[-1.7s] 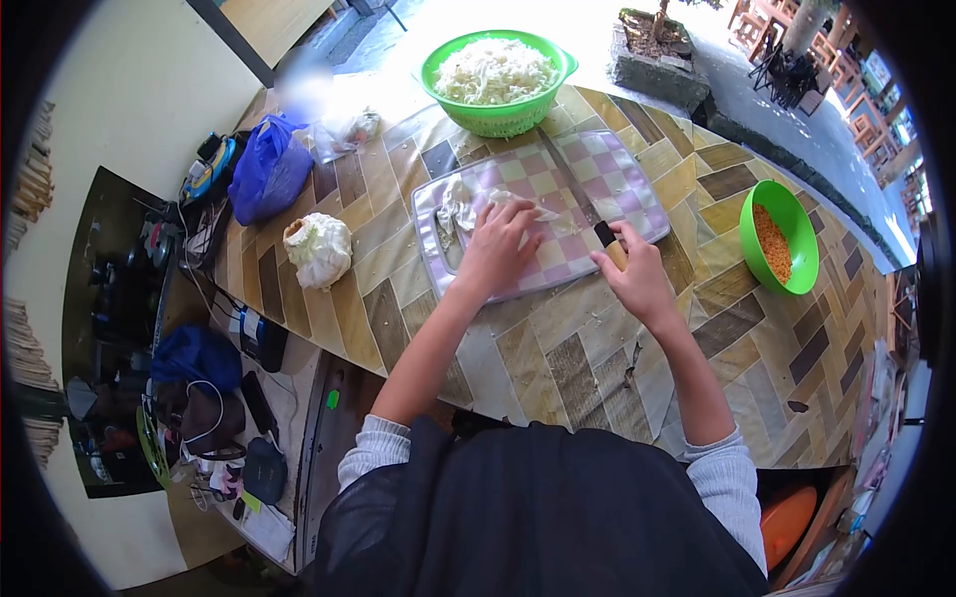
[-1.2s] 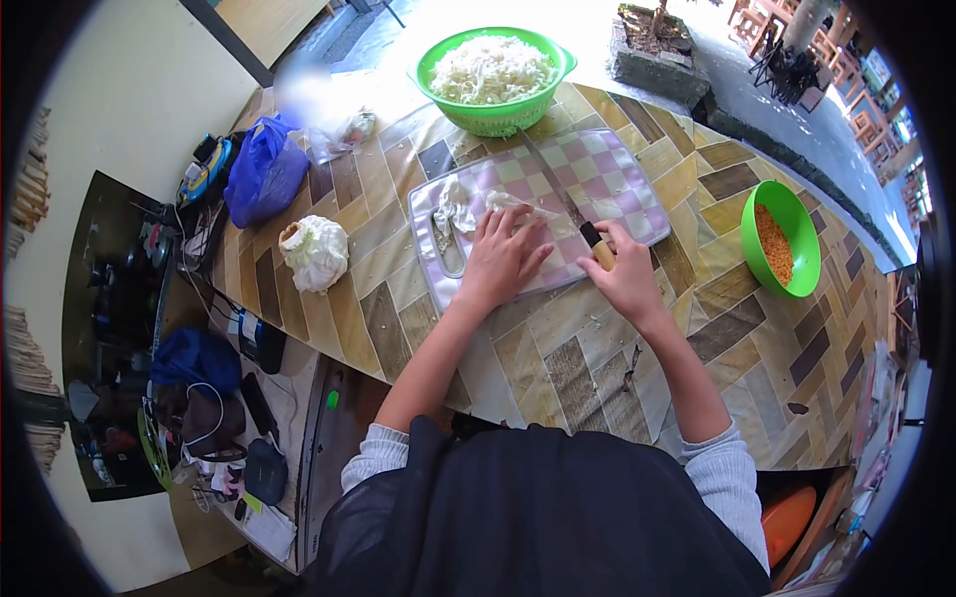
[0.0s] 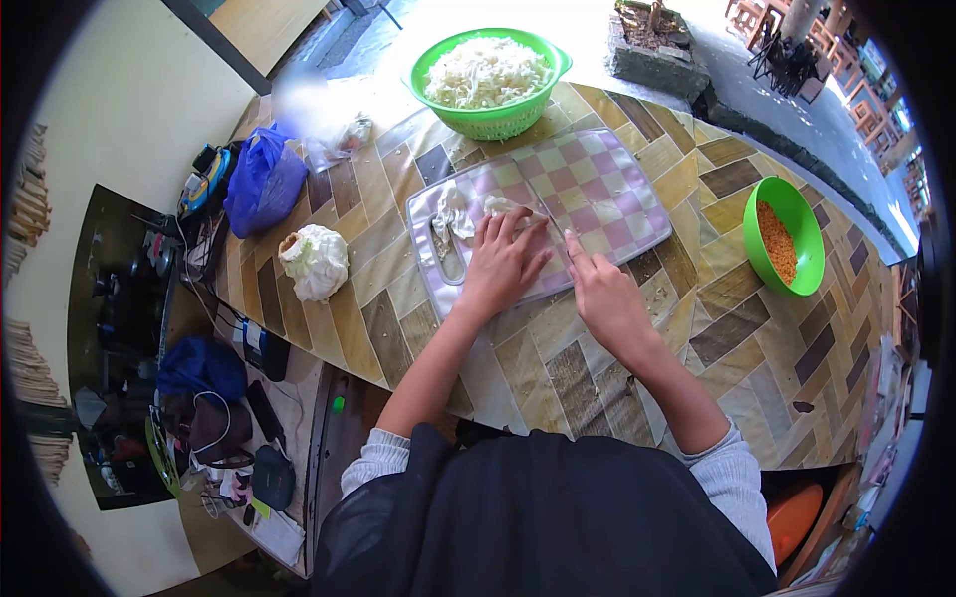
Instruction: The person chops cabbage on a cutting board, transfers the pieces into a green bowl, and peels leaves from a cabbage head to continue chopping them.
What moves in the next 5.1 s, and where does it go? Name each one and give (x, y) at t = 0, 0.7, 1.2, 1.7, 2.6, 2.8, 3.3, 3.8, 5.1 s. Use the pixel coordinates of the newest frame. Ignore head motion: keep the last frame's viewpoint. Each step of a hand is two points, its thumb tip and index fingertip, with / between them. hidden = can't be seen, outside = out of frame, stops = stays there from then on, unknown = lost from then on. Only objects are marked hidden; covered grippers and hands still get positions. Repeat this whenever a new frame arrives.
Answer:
long kitchen knife with wooden handle: (554, 224) (551, 213) (546, 210) (544, 210) (545, 220) (543, 209) (538, 214) stops
right hand: (576, 273)/(573, 233) (571, 262)/(566, 217) (563, 255)/(562, 214) (560, 256)/(558, 212) (555, 275)/(556, 227) (554, 263)/(554, 215) (550, 268)/(551, 219) (549, 275)/(551, 227) (543, 271)/(545, 224)

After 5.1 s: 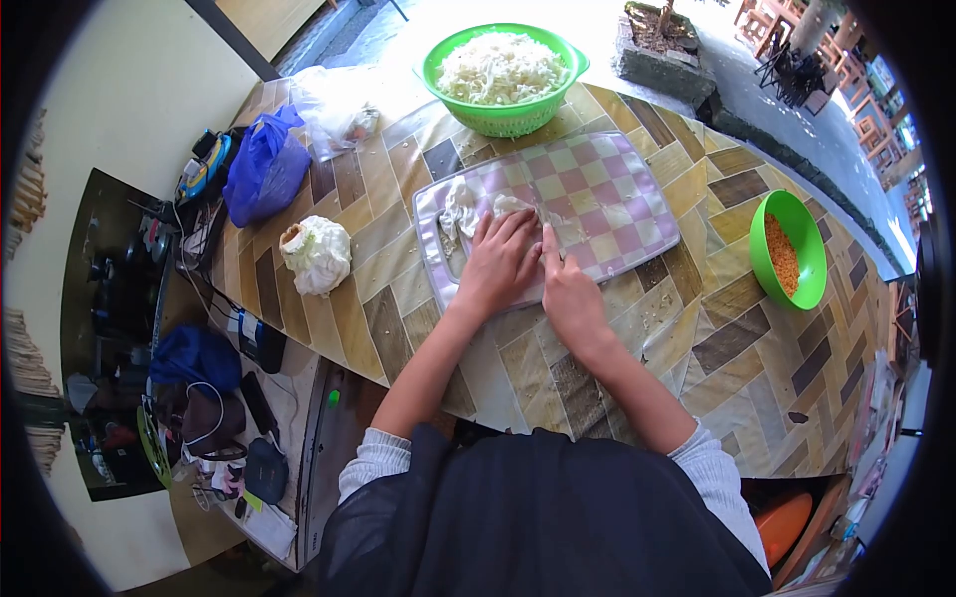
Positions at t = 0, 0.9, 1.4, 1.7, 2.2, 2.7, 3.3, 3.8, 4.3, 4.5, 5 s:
long kitchen knife with wooden handle: (544, 219) (571, 221) (575, 232) (563, 238) (550, 232) (547, 226) (543, 230) (541, 227) (541, 224) (536, 231) (561, 231)
left hand: (541, 248)/(534, 219) (530, 232)/(530, 215) (534, 221)/(529, 215) (531, 227)/(528, 224) (531, 252)/(534, 227) (530, 251)/(532, 226) (531, 250)/(531, 228) (527, 247)/(529, 232) (518, 245)/(526, 224) (518, 244)/(526, 224) (520, 222)/(519, 219)
right hand: (552, 273)/(555, 226) (582, 266)/(584, 225) (590, 269)/(589, 232) (577, 275)/(575, 236) (560, 286)/(561, 242) (555, 283)/(558, 235) (549, 285)/(554, 240) (549, 280)/(554, 236) (548, 277)/(551, 228) (544, 284)/(545, 237) (574, 268)/(576, 232)

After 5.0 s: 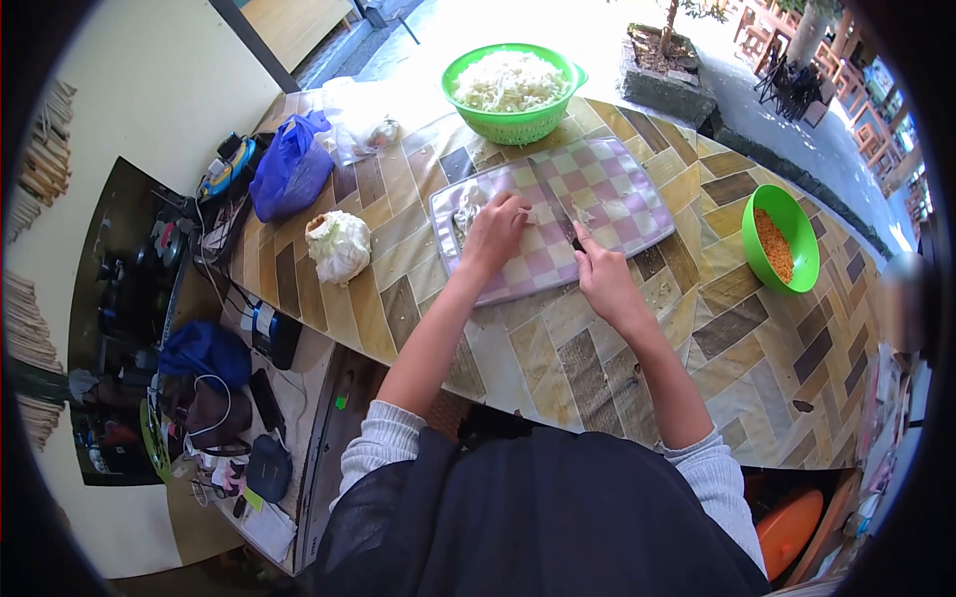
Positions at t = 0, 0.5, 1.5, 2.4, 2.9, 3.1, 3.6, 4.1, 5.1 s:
long kitchen knife with wooden handle: (565, 221) (566, 222) (557, 220) (550, 208) (547, 209) (550, 218) (551, 212) (553, 220) (545, 218)
left hand: (527, 215)/(526, 213) (530, 212)/(527, 208) (543, 227)/(540, 224) (540, 226)/(539, 221) stops
right hand: (577, 254)/(578, 223) (578, 254)/(578, 223) (571, 266)/(569, 227) (566, 248)/(562, 209) (559, 245)/(559, 209) (560, 257)/(562, 219) (562, 248)/(561, 210) (563, 257)/(565, 222) (555, 262)/(555, 225)

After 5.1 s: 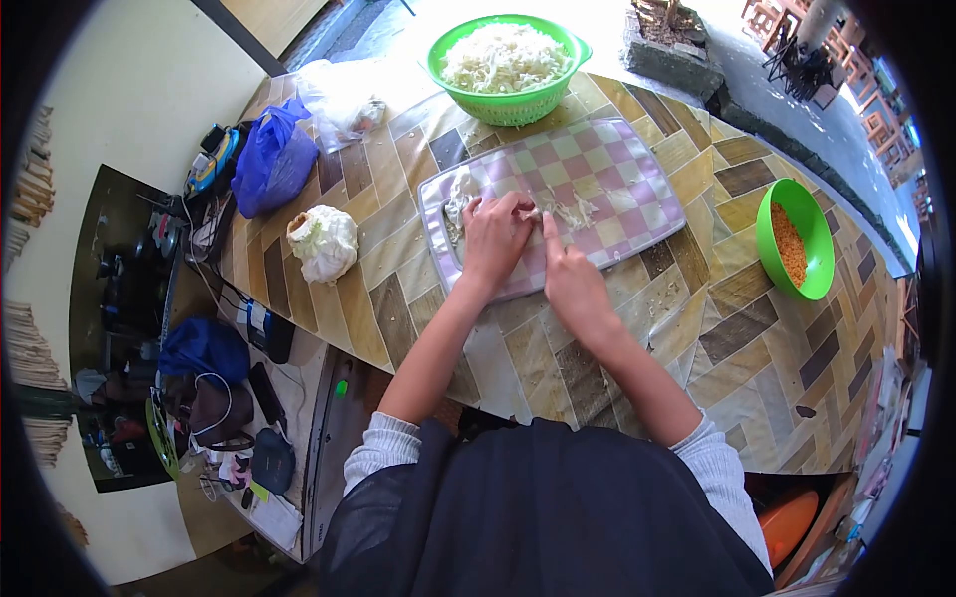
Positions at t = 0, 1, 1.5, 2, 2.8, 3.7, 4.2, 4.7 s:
left hand: (531, 219)/(528, 210) (531, 219)/(523, 209) (529, 219)/(520, 206) (528, 218)/(520, 208) (526, 221)/(520, 208) (523, 219)/(515, 204) (522, 236)/(510, 199) (522, 228)/(516, 207)

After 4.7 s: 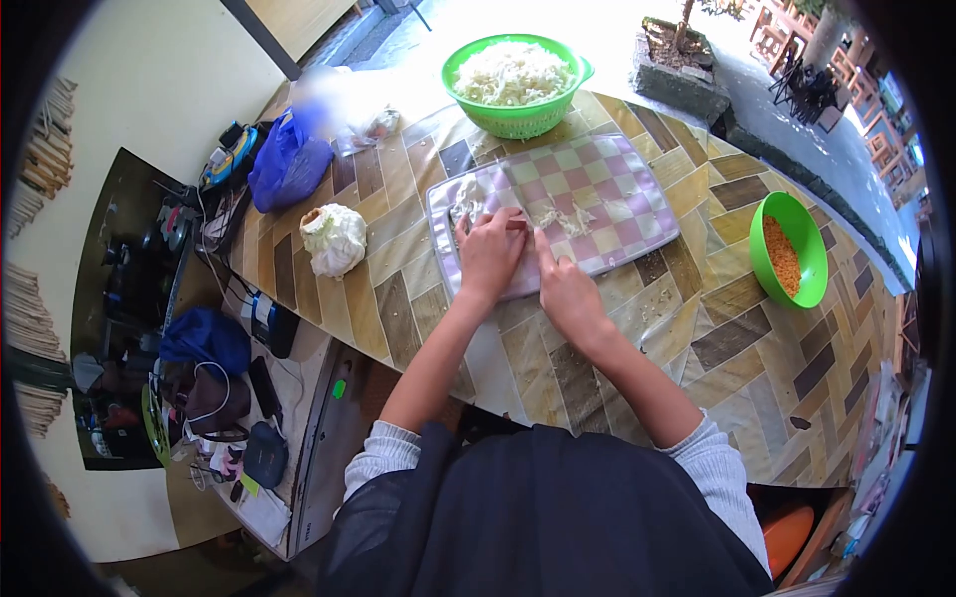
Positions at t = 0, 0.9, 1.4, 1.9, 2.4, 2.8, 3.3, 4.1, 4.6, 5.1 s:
long kitchen knife with wooden handle: (532, 224) (606, 218) (585, 229) (587, 229) (582, 235) (570, 240) (589, 231) (562, 235) (556, 224) (553, 218)
pale cabbage leaf piece: (526, 228) (585, 208) stops
crumpled white cabbage leaf piece: (468, 200) (468, 200) (468, 200) (468, 200) (468, 200) (469, 204) (517, 224) stops
left hand: (523, 232)/(518, 212) (555, 231)/(549, 205) (595, 230)/(584, 221) (606, 225)/(599, 218) (568, 215)/(563, 194) (468, 202)/(453, 190) (514, 221)/(508, 197) (535, 241)/(543, 230) stops
right hand: (551, 276)/(545, 228) (627, 253)/(621, 224) (626, 264)/(619, 237) (628, 262)/(624, 240) (618, 273)/(617, 246) (598, 278)/(598, 253) (612, 268)/(614, 250) (578, 275)/(577, 240) (565, 263)/(568, 226) (564, 261)/(562, 219)

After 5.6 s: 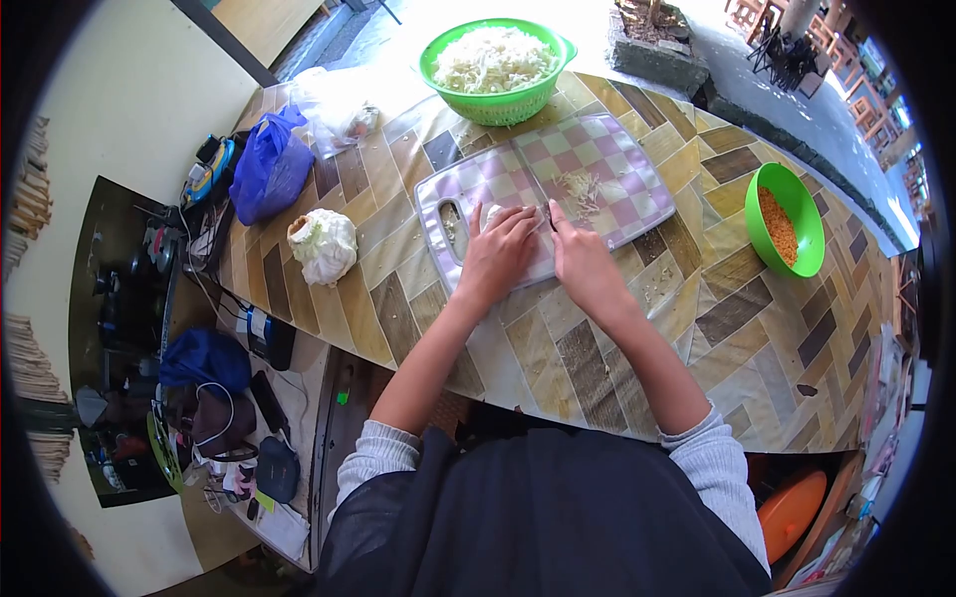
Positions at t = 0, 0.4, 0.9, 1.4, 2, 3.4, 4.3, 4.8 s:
long kitchen knife with wooden handle: (545, 201) (543, 204) (542, 206) (536, 201) (561, 214) (539, 209) stops
left hand: (533, 237)/(536, 219) (532, 237)/(537, 217) (532, 236)/(536, 215) (530, 235)/(532, 217) (532, 217)/(528, 208) (527, 235)/(531, 213) stops
right hand: (559, 246)/(555, 200) (557, 255)/(554, 209) (551, 247)/(553, 211) (550, 250)/(547, 207) (575, 246)/(574, 215) (551, 257)/(550, 214) (545, 258)/(546, 217) (541, 260)/(544, 217)

